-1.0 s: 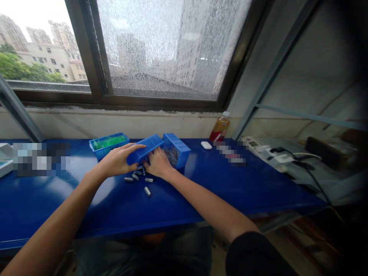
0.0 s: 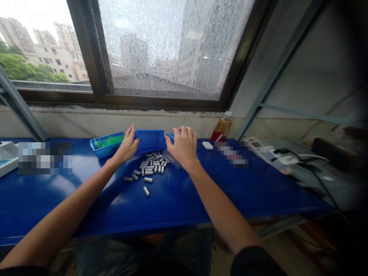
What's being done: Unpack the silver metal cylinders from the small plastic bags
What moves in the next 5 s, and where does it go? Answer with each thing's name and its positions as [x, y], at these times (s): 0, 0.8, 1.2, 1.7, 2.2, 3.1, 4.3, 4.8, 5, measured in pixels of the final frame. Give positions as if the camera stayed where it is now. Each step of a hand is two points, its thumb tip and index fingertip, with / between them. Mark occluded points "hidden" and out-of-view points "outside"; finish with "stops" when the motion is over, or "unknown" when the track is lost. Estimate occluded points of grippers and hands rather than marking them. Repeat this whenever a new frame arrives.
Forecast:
blue plastic bin: [174, 147] [176, 150] [179, 140] [187, 133] [180, 142] [179, 145] stops
bunch of clear plastic bags: [173, 159] [177, 163] [181, 164] stops
bunch of green plastic bags: [108, 142] [108, 142] [108, 142] [108, 142] [108, 142] [116, 139] stops
left hand: [139, 138]/[135, 124] [144, 133]/[140, 128] [153, 145]/[159, 141] [142, 150]/[151, 148] [143, 149]/[152, 146] [123, 139]/[119, 137] [127, 138]/[119, 142] [126, 137]/[116, 140] [124, 135]/[113, 138]
right hand: [168, 138]/[173, 133] [190, 148]/[183, 139] [196, 144]/[188, 132] [204, 135]/[207, 124] [189, 137]/[192, 137] [187, 141]/[193, 137] [187, 141]/[190, 139] stops

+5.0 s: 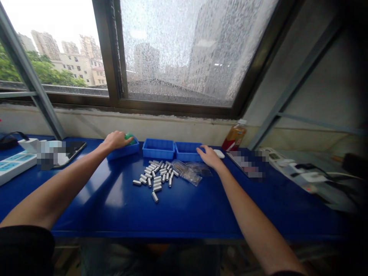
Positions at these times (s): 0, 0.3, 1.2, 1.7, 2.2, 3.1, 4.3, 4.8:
blue plastic bin: [123, 150] [123, 150] [123, 150] [119, 150] [114, 149] [107, 147] [126, 146] [124, 147]
bunch of green plastic bags: [127, 140] [121, 125] [157, 176] stops
small green bag of cylinders: hidden hidden [110, 147] [112, 146] [115, 145] [159, 157] [185, 194] [185, 194]
left hand: [134, 138]/[124, 141] [126, 119]/[119, 122] [153, 146]/[148, 141] [130, 145]/[124, 146] [119, 147]/[119, 147] [161, 154]/[162, 151] [140, 151]/[143, 143] [144, 152]/[147, 146]
right hand: [197, 148]/[200, 147] [198, 148]/[199, 147] [197, 149]/[198, 148] [197, 149]/[199, 148] [197, 148]/[199, 148] [188, 144]/[189, 140] [168, 151]/[170, 145] [171, 152]/[174, 148]

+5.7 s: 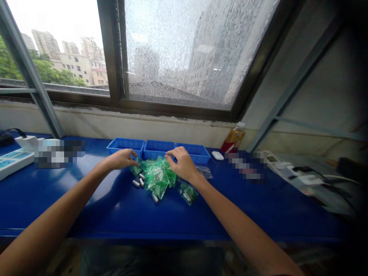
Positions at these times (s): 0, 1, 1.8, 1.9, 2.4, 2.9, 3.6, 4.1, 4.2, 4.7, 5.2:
small green bag of cylinders: [136, 168] [155, 155] [125, 147] stops
small green bag of cylinders: hidden hidden hidden [169, 159] [160, 158] [159, 155] [161, 158] [161, 160] [161, 160] [164, 159] [162, 156]
left hand: [137, 163]/[137, 158] [152, 149]/[157, 156] [149, 154]/[148, 137] [152, 155]/[151, 141] [158, 161]/[160, 151] [154, 152]/[157, 151] [156, 156]/[157, 154] [156, 158]/[155, 160] [155, 157]/[155, 159] [158, 160]/[158, 157] [155, 155]/[155, 147]
right hand: [166, 156]/[166, 155] [167, 158]/[161, 157] [159, 171]/[155, 158] [161, 164]/[159, 152] [163, 165]/[160, 170] [164, 157]/[168, 149] [165, 159]/[162, 161] [166, 158]/[165, 162] [166, 157]/[165, 161] [168, 154]/[166, 155] [168, 156]/[169, 147]

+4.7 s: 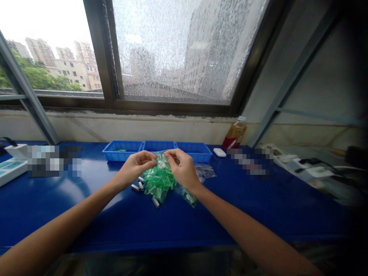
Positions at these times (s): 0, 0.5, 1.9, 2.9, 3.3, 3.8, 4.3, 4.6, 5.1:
small green bag of cylinders: [161, 161] [160, 158] [126, 148] [127, 149] [127, 149] hidden hidden hidden hidden
small green bag of cylinders: hidden hidden hidden [166, 163] [173, 154] [164, 165] [158, 160] [160, 157] [161, 160]
left hand: [156, 162]/[155, 159] [152, 157]/[152, 149] [131, 148]/[132, 145] [159, 164]/[160, 162] [162, 167]/[163, 156] [159, 163]/[156, 155] [156, 162]/[160, 159] [159, 165]/[165, 156] [156, 162]/[158, 160]
right hand: [167, 155]/[164, 156] [166, 157]/[167, 148] [161, 162]/[159, 158] [165, 170]/[166, 153] [175, 144]/[171, 152] [166, 152]/[160, 161] [162, 158]/[163, 160] [165, 154]/[167, 156] [163, 159]/[164, 160]

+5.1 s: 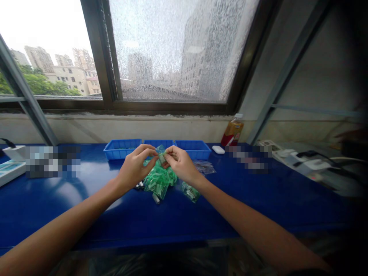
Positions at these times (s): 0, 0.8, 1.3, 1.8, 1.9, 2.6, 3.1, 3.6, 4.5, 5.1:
small green bag of cylinders: [161, 156] [161, 155] [163, 155] [156, 154] [158, 155] [155, 160] [157, 161] [158, 160] [150, 157] [129, 148]
left hand: [156, 158]/[157, 156] [156, 160]/[158, 157] [158, 156]/[160, 156] [155, 154]/[155, 152] [156, 157]/[156, 153] [159, 165]/[156, 166] [161, 165]/[160, 161] [159, 163]/[152, 161] [149, 149]/[148, 148] [131, 146]/[125, 141]
right hand: [163, 155]/[164, 156] [163, 155]/[164, 153] [167, 152]/[164, 151] [160, 159]/[162, 151] [160, 158]/[161, 152] [160, 163]/[161, 158] [161, 162]/[159, 160] [163, 162]/[160, 160] [158, 164]/[156, 165] [160, 165]/[159, 163]

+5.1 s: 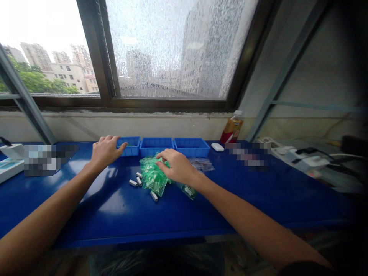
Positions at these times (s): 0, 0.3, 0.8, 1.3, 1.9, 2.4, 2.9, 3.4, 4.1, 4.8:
small green bag of cylinders: hidden [148, 160] [149, 163] [152, 149] [154, 149] [154, 156] [155, 154] [154, 151] [151, 156] [156, 151]
left hand: [129, 144]/[123, 138] [150, 159]/[152, 157] [146, 164]/[145, 165] [146, 148]/[142, 148] [150, 151]/[149, 148] [156, 159]/[154, 158] [148, 148]/[151, 150] [152, 155]/[150, 146] [148, 153]/[148, 156] [151, 154]/[151, 147]
right hand: [158, 162]/[157, 160] [159, 164]/[160, 157] [161, 165]/[163, 158] [159, 156]/[159, 151] [158, 154]/[164, 153] [158, 158]/[155, 152] [166, 152]/[160, 154] [159, 167]/[153, 151] [157, 155]/[157, 158] [161, 151]/[164, 143]

